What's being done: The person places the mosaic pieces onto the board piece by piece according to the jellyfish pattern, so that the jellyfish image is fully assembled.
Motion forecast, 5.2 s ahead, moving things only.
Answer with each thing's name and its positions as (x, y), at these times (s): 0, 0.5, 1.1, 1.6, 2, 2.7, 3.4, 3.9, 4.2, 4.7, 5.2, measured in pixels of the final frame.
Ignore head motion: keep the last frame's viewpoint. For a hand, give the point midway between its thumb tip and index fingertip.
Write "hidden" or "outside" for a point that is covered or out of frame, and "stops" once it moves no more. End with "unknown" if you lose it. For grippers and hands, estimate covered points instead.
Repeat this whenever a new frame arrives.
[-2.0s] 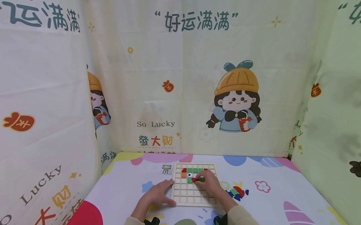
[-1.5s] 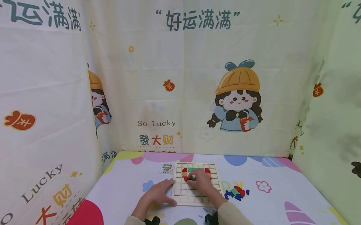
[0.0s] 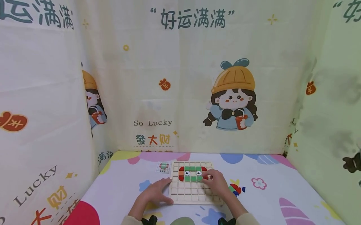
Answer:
red quarter-circle mosaic piece: (239, 191) (239, 191) (239, 191) (239, 191) (237, 189) (237, 189) (238, 188) (235, 187) (218, 186) (203, 184) (200, 184)
right hand: (202, 180) (217, 183) (233, 183) (239, 191) (237, 191) (238, 191) (238, 192) (234, 190) (217, 190) (203, 187) (201, 187)

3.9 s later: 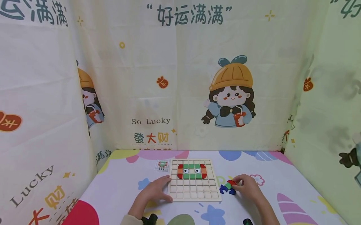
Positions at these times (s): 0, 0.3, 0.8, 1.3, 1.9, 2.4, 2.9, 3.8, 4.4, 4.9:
red quarter-circle mosaic piece: (233, 184) (216, 184) (202, 181) (199, 182) hidden hidden hidden (199, 182) stops
right hand: (233, 187) (216, 187) (201, 185) (200, 184) (189, 180) (179, 178) (181, 177) (215, 181) (228, 188) (227, 188)

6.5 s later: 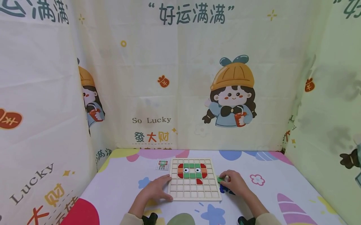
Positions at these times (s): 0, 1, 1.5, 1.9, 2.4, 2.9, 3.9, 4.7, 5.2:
green square mosaic piece: (220, 180) (198, 181) (193, 180) stops
red quarter-circle mosaic piece: (232, 182) (232, 182) (232, 182) (232, 182) (232, 182) (232, 181) (221, 179) (195, 181) (187, 181)
right hand: (220, 182) (199, 184) (193, 185) unknown

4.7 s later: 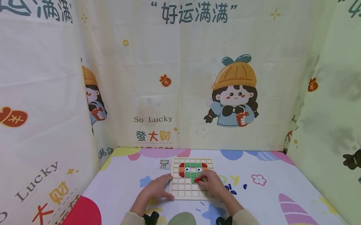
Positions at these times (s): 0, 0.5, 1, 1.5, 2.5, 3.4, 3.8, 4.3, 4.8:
red quarter-circle mosaic piece: (197, 181) (188, 181) stops
blue semicircle mosaic piece: (245, 186) (245, 186) (245, 186) (245, 186) (245, 186) (245, 186) (245, 187) (239, 185) (235, 185)
right hand: (197, 183) (188, 184) (188, 184) (195, 182) (201, 183) (236, 186) (245, 190) (241, 190) (238, 188)

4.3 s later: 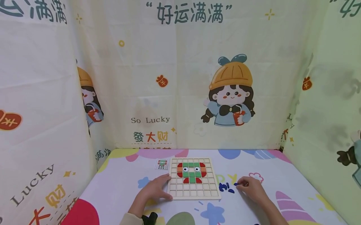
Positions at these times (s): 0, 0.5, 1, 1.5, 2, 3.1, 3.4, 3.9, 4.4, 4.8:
blue semicircle mosaic piece: (236, 184) (233, 184) (232, 184) (221, 182) (204, 184) (200, 186) stops
right hand: (239, 188) (235, 186) (233, 187) (222, 185) (204, 188) (217, 185) (228, 186) (227, 186) (226, 184) (227, 183)

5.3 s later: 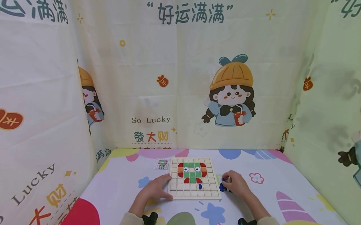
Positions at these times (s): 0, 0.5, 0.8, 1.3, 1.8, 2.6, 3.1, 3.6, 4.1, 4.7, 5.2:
blue semicircle mosaic piece: (224, 180) (208, 187) (204, 190) (202, 192) stops
right hand: (223, 183) (207, 191) (202, 195) (200, 196) (199, 195) (214, 191) (201, 194) (200, 196) (214, 190) (207, 193) (198, 195)

